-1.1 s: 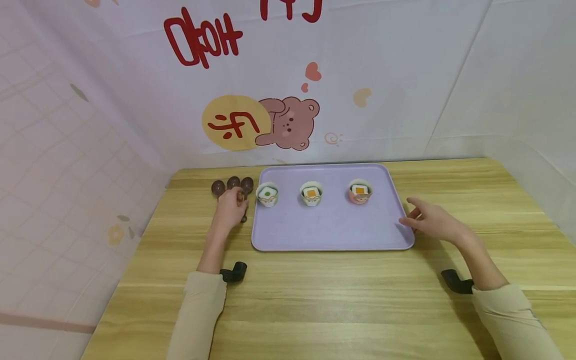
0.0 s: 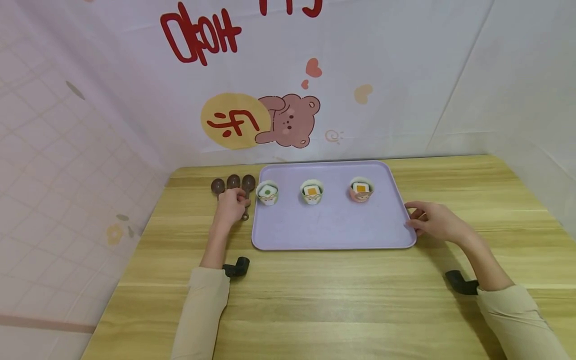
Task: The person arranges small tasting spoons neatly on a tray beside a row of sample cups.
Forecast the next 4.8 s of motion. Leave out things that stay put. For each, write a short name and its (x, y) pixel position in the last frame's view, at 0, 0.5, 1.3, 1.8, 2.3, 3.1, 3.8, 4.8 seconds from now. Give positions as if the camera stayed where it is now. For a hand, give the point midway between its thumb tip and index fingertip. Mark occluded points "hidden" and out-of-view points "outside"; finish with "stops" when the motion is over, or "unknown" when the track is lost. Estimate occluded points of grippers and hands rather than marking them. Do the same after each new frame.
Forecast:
small brown spoon: (247, 197) (247, 196) (246, 191) (247, 187) (250, 184) (260, 185) (269, 185) (282, 189)
left hand: (246, 197) (247, 198) (247, 193) (247, 189) (250, 188) (260, 188) (270, 189) (283, 193)

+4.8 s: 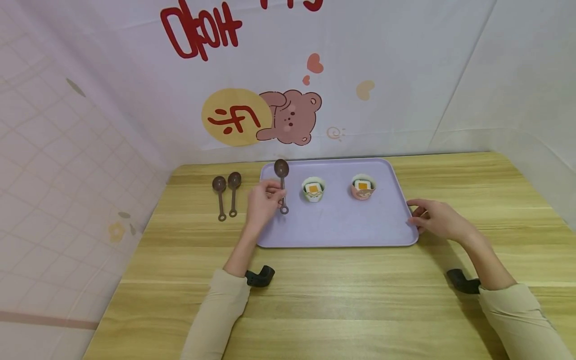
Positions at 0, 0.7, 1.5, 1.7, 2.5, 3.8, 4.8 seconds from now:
small brown spoon: (283, 186) (290, 187) (295, 193) (296, 193) (294, 195) stops
left hand: (284, 190) (292, 190) (297, 194) (298, 195) (297, 196) (294, 196) (295, 192)

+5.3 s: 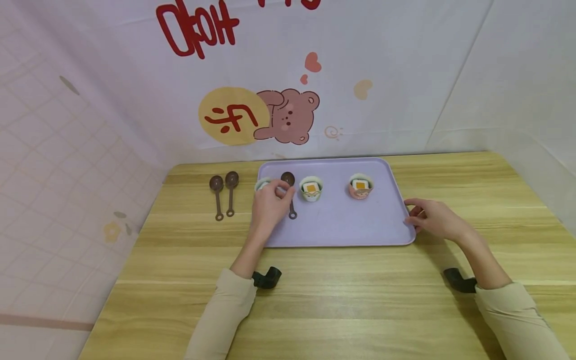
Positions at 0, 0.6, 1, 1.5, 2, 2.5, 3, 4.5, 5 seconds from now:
left hand: (292, 189) (288, 184) (281, 178) (267, 172) (257, 170) (244, 169) (231, 171) (226, 188) (229, 193)

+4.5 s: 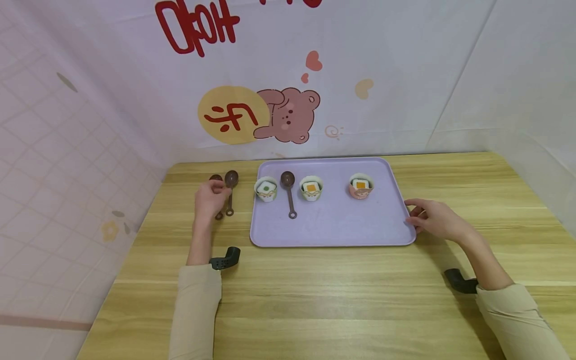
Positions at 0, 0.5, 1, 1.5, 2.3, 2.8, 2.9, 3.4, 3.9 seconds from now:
small brown spoon: (230, 193) (232, 193) (234, 192) (235, 193) (237, 184) (241, 179) (243, 178) (250, 173) (258, 171)
left hand: (226, 188) (228, 193) (232, 195) (233, 196) (235, 188) (240, 183) (241, 183) (249, 178) (258, 176)

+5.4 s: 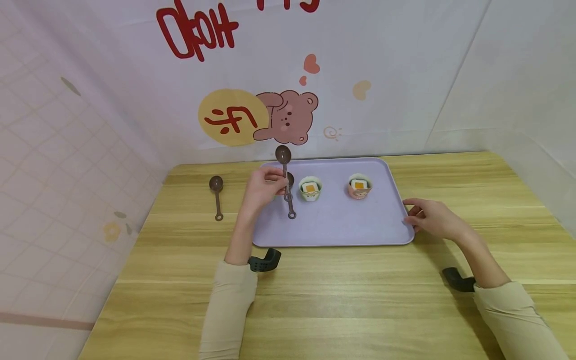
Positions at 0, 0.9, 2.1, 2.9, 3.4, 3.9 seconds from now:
small brown spoon: (285, 173) (306, 178) (327, 182) (335, 185) (340, 189) (341, 191)
left hand: (287, 178) (307, 181) (329, 185) (337, 189) (342, 191) (342, 193)

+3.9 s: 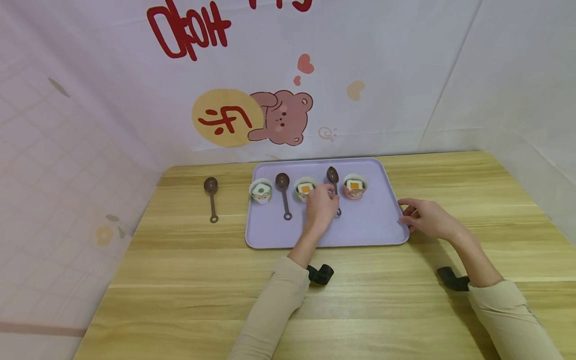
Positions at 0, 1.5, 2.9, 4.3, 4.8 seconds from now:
left hand: (338, 192) (335, 195) (333, 188) (304, 186) (297, 184)

